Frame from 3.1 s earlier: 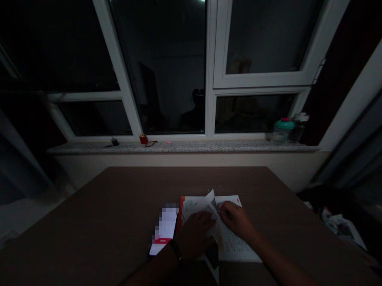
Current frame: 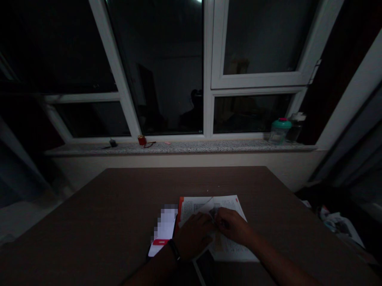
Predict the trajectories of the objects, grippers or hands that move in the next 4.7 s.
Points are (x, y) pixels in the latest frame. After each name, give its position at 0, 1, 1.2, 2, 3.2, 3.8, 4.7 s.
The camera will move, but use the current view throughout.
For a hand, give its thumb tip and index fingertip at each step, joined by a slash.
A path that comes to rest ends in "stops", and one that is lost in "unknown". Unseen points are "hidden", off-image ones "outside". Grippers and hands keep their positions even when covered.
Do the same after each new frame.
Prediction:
triangular printed paper piece: (201, 239) (199, 243) (199, 243) (198, 244) (196, 250) (195, 250) (189, 253)
right hand: (220, 224)/(219, 227) (219, 216)/(219, 219) (217, 216)/(218, 222) (217, 222)/(218, 228) (218, 213)/(219, 220) (218, 221)/(217, 225) (221, 217)/(221, 220)

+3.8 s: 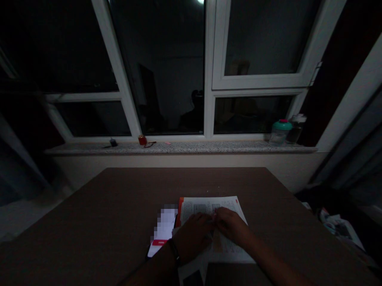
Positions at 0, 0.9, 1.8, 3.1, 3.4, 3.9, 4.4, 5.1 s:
triangular printed paper piece: (195, 251) (189, 254) (189, 253) (213, 234) (213, 233) (220, 222) stops
left hand: (210, 238)/(218, 229) (212, 242)/(217, 233) (211, 241)/(218, 229) (207, 234)/(207, 211) (211, 243)/(208, 212) (206, 234)/(207, 214) (204, 230)/(210, 222) (205, 230)/(209, 223)
right hand: (217, 221)/(217, 226) (221, 217)/(221, 221) (219, 221)/(219, 225) (221, 230)/(212, 225) (219, 226)/(212, 218) (220, 228)/(212, 213) (217, 229)/(210, 214) (218, 239)/(211, 217)

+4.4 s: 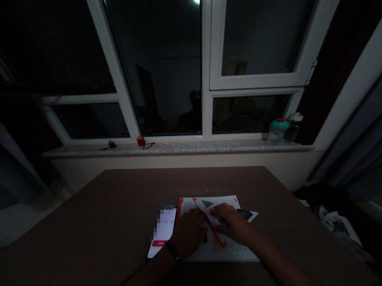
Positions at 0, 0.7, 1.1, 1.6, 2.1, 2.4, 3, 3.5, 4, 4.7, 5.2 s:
left hand: (203, 230)/(209, 221) (204, 230)/(208, 222) (204, 230)/(209, 222) (204, 231)/(208, 223) (204, 231)/(208, 224) (203, 230)/(209, 223) (204, 230)/(208, 225) (205, 230)/(205, 234) (204, 228)/(212, 215) (205, 231)/(210, 215) (203, 231)/(209, 214)
right hand: (216, 229)/(210, 214) (217, 238)/(211, 217) (216, 238)/(210, 218) (217, 238)/(210, 218) (216, 234)/(209, 224) (217, 235)/(210, 225) (216, 235)/(208, 223) (218, 236)/(210, 229) (219, 235)/(211, 234) stops

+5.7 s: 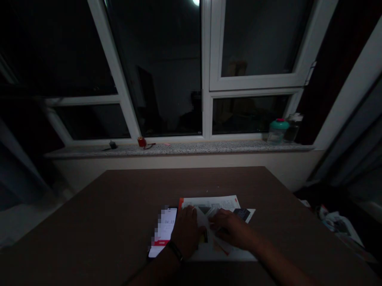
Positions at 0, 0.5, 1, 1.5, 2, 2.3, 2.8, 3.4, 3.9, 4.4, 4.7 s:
triangular printed paper piece: (218, 224) (218, 224) (218, 224) (219, 224) (219, 226) (220, 229) (220, 230) (221, 228) (212, 229) stops
small pink cutter: hidden hidden hidden hidden hidden (215, 213) (212, 210) (227, 203) (217, 214) (215, 217) (216, 219)
left hand: (202, 227)/(198, 212) (207, 231)/(211, 217) (209, 231)/(210, 217) (211, 234)/(211, 214) (212, 238)/(215, 216) (215, 243)/(218, 217) (218, 247)/(219, 219) (213, 240)/(215, 220) (204, 235)/(209, 215) (202, 225)/(209, 216) (210, 239)/(209, 216)
right hand: (219, 235)/(210, 232) (219, 235)/(212, 233) (219, 234)/(212, 233) (219, 234)/(211, 232) (223, 220)/(216, 220) (218, 214)/(216, 213) (214, 209)/(214, 214) (229, 204)/(227, 203) (218, 216)/(216, 214) (217, 217)/(219, 220) (215, 229)/(218, 230)

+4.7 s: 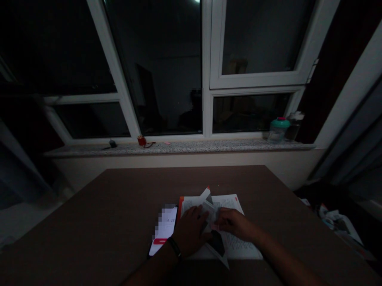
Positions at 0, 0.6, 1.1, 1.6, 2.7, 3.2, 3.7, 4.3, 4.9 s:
triangular printed paper piece: (209, 227) (208, 224) (208, 231) (201, 236) (195, 233) stops
small pink cutter: (217, 218) (216, 219) (217, 218) (218, 226) (217, 220) (222, 205) (226, 202) (223, 204) (218, 213)
left hand: (210, 237)/(209, 214) (211, 240)/(209, 211) (213, 243)/(215, 220) (208, 237)/(212, 234) (207, 232)/(216, 230) (209, 231)/(215, 231) (208, 232)/(216, 230) (206, 231)/(219, 224) (207, 232)/(219, 223)
right hand: (216, 227)/(218, 229) (217, 220)/(217, 218) (219, 220)/(217, 219) (221, 230)/(219, 228) (221, 225)/(217, 222) (224, 208)/(222, 209) (227, 203)/(225, 204) (223, 207)/(225, 210) (220, 217)/(221, 218)

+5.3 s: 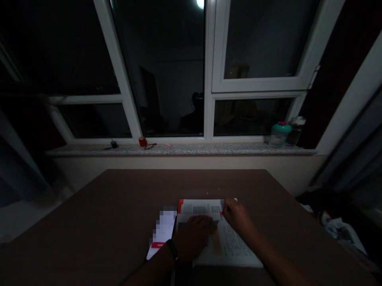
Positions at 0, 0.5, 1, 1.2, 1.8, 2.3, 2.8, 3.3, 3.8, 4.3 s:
small pink cutter: (224, 207) (225, 210) (225, 208) (225, 209) (225, 209) (224, 210) (224, 211) (217, 218) (223, 209) (224, 213)
left hand: (207, 237)/(219, 229) (206, 237)/(218, 230) (205, 237)/(219, 229) (206, 237)/(220, 229) (205, 237)/(219, 229) (205, 238)/(219, 229) (205, 237)/(219, 228) (205, 238)/(219, 228) (206, 238)/(219, 229) (210, 244)/(216, 224)
right hand: (226, 209)/(225, 212) (229, 211)/(227, 214) (228, 212)/(228, 215) (228, 212)/(229, 215) (227, 212)/(229, 216) (226, 212)/(228, 216) (225, 212)/(228, 217) (221, 223)/(221, 227) (227, 210)/(225, 213) (225, 216)/(224, 218)

